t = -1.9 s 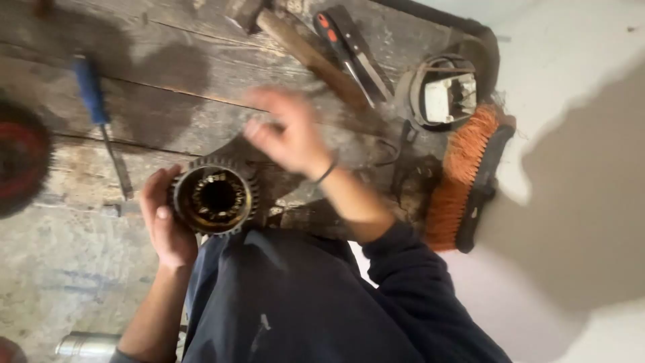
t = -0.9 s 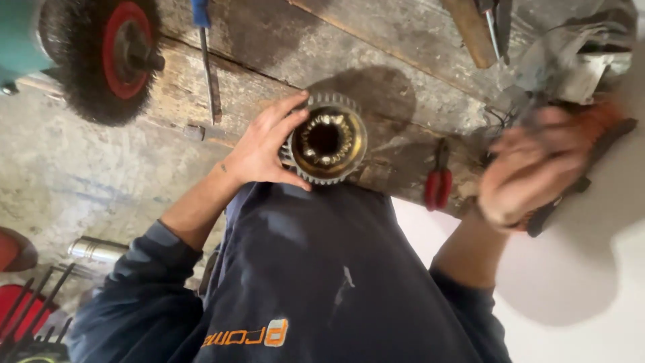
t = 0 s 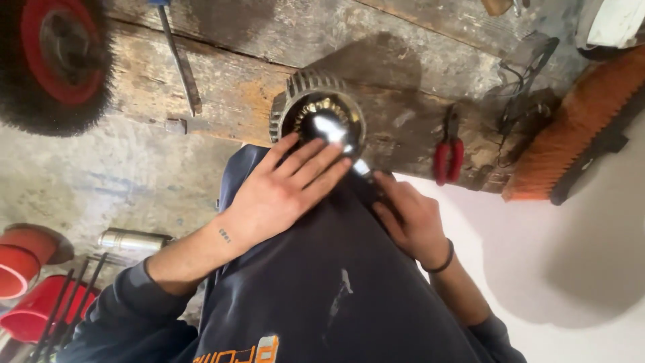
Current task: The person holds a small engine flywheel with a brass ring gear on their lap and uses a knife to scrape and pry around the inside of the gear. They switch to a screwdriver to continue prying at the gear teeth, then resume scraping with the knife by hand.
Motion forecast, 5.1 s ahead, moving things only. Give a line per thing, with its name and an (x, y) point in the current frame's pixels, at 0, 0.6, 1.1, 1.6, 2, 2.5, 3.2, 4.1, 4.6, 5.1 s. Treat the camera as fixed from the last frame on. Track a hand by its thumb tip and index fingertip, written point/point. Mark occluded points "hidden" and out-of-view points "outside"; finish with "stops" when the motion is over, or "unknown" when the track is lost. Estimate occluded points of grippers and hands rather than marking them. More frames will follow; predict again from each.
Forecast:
round metal gear hub with brass inner teeth: (319, 115) (322, 114) (324, 116) (324, 116) (324, 115) (325, 117) (318, 124) (335, 142) stops
black-handled knife: (367, 174) (369, 169) (370, 167) (369, 168) (368, 168) (368, 171) (383, 163) (341, 161) (364, 190) (390, 204)
left hand: (319, 187)/(343, 157) (326, 183)/(343, 153) (324, 184)/(342, 154) (324, 184)/(341, 153) (324, 184)/(342, 154) (320, 184)/(340, 152) (307, 184)/(338, 166) (323, 159)/(319, 107) (325, 161)/(316, 100) (330, 165)/(310, 105)
right hand: (378, 201)/(382, 170) (382, 192)/(380, 171) (382, 193)/(382, 171) (381, 193)/(381, 171) (380, 193)/(377, 173) (383, 191)/(381, 172) (399, 173)/(391, 152) (350, 179)/(350, 162) (371, 199)/(368, 176) (403, 227)/(400, 208)

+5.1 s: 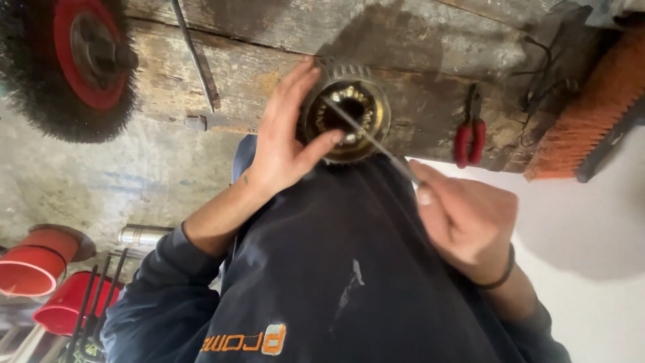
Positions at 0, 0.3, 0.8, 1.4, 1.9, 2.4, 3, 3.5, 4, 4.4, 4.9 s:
round metal gear hub with brass inner teeth: (345, 112) (338, 103) (338, 97) (337, 96) (334, 97) (332, 97) (335, 99) (335, 107) (332, 113) (333, 118) (341, 113)
black-handled knife: (399, 167) (393, 166) (383, 155) (385, 153) (382, 152) (383, 149) (383, 151) (389, 152) (395, 157) (376, 157) (377, 159)
left hand: (338, 136)/(312, 73) (339, 155)/(353, 129) (346, 163)/(358, 124) (345, 164)/(356, 121) (345, 167)/(354, 115) (347, 166)/(351, 115) (344, 161)/(352, 121) (316, 128)/(310, 102) (308, 103)/(306, 100) (309, 100)/(307, 92) (313, 96)/(317, 93)
right hand: (416, 192)/(411, 173) (410, 183)/(404, 164) (411, 173)/(402, 155) (417, 173)/(405, 155) (414, 174)/(403, 157) (414, 170)/(403, 155) (412, 171)/(401, 156) (408, 174)/(404, 155) (420, 179)/(419, 163) (394, 181)/(392, 162) (391, 177)/(388, 161)

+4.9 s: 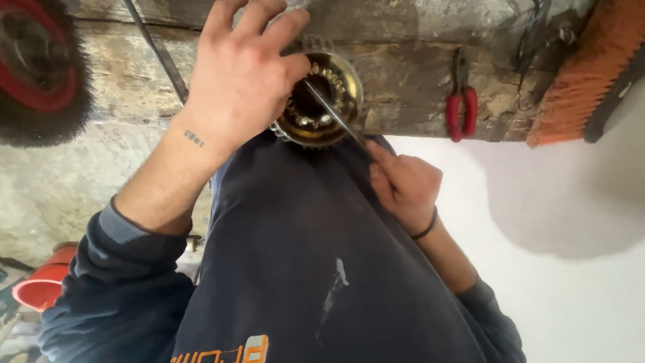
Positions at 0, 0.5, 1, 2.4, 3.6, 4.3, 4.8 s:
round metal gear hub with brass inner teeth: (317, 95) (329, 74) (312, 73) (297, 68) (293, 71) (300, 70) (312, 88)
black-handled knife: (361, 143) (373, 129) (355, 115) (373, 136) (374, 127) (343, 157) (340, 151)
left hand: (286, 75)/(290, 72) (317, 108)/(331, 92) (338, 126)/(354, 92) (340, 139)/(356, 103) (338, 142)/(354, 96) (336, 129)/(337, 105) (299, 128)/(290, 87)
right hand: (376, 162)/(372, 145) (391, 148)/(388, 127) (370, 128)/(367, 108) (386, 156)/(387, 130) (395, 139)/(387, 126) (335, 156)/(329, 127) (335, 173)/(340, 158)

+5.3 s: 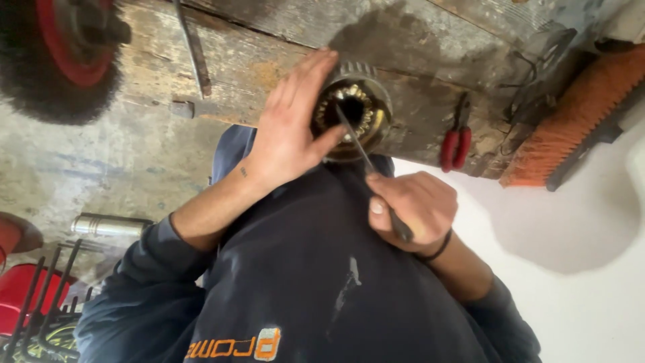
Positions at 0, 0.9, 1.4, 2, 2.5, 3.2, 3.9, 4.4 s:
black-handled knife: (369, 167) (366, 159) (334, 187) (366, 163) (364, 170) (357, 166) (356, 163) (359, 160)
left hand: (340, 131)/(331, 54) (339, 124)/(334, 55) (338, 115)/(344, 54) (343, 136)/(347, 59) (346, 144)/(347, 60) (344, 144)/(345, 63) (344, 142)/(345, 64) (339, 138)/(346, 60)
right hand: (373, 193)/(377, 182) (369, 176)/(367, 163) (325, 172)/(326, 152) (369, 178)/(368, 163) (360, 186)/(365, 176) (353, 186)/(356, 177) (349, 183)/(354, 165) (359, 173)/(359, 158)

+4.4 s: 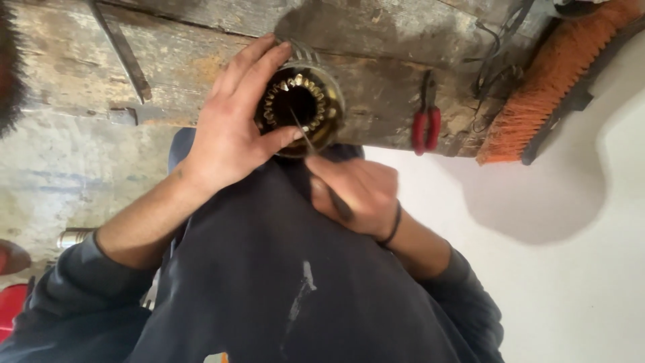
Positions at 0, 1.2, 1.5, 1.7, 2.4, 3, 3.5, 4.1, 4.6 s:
black-handled knife: (313, 156) (321, 161) (321, 161) (320, 161) (331, 148) (299, 130) (333, 170) (307, 169) (282, 161)
left hand: (294, 134)/(284, 47) (300, 139)/(272, 46) (299, 138)/(271, 46) (299, 137)/(271, 45) (304, 132)/(268, 48) (281, 121)/(272, 46) (288, 121)/(272, 50) (288, 118)/(273, 54) (283, 110)/(268, 55)
right hand: (316, 170)/(313, 155) (322, 193)/(321, 178) (322, 194)/(321, 179) (322, 192)/(322, 178) (336, 173)/(332, 155) (275, 131)/(275, 115) (339, 199)/(339, 179) (301, 192)/(303, 178) (260, 176)/(270, 163)

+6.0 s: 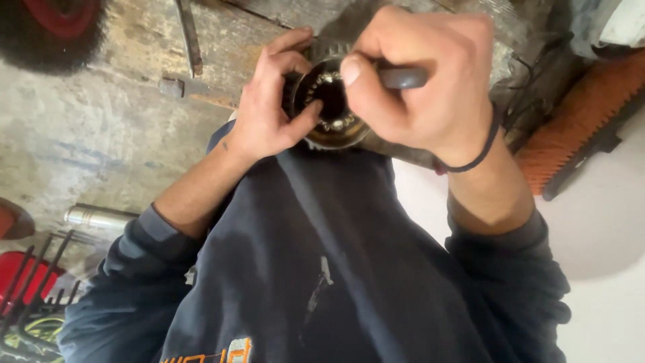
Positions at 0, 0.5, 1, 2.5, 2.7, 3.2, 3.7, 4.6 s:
round metal gear hub with brass inner teeth: (332, 99) (328, 98) (328, 102) (312, 91) (314, 90) stops
black-handled knife: (381, 77) hidden hidden (319, 89) (367, 129) (366, 100) (378, 92) (385, 105)
left hand: (315, 105)/(307, 65) (305, 99)/(309, 58) (304, 95)/(302, 57) (295, 100)/(297, 55) (295, 100)/(296, 56) (292, 96)/(299, 59) (294, 96)/(299, 58) (296, 99)/(300, 58)

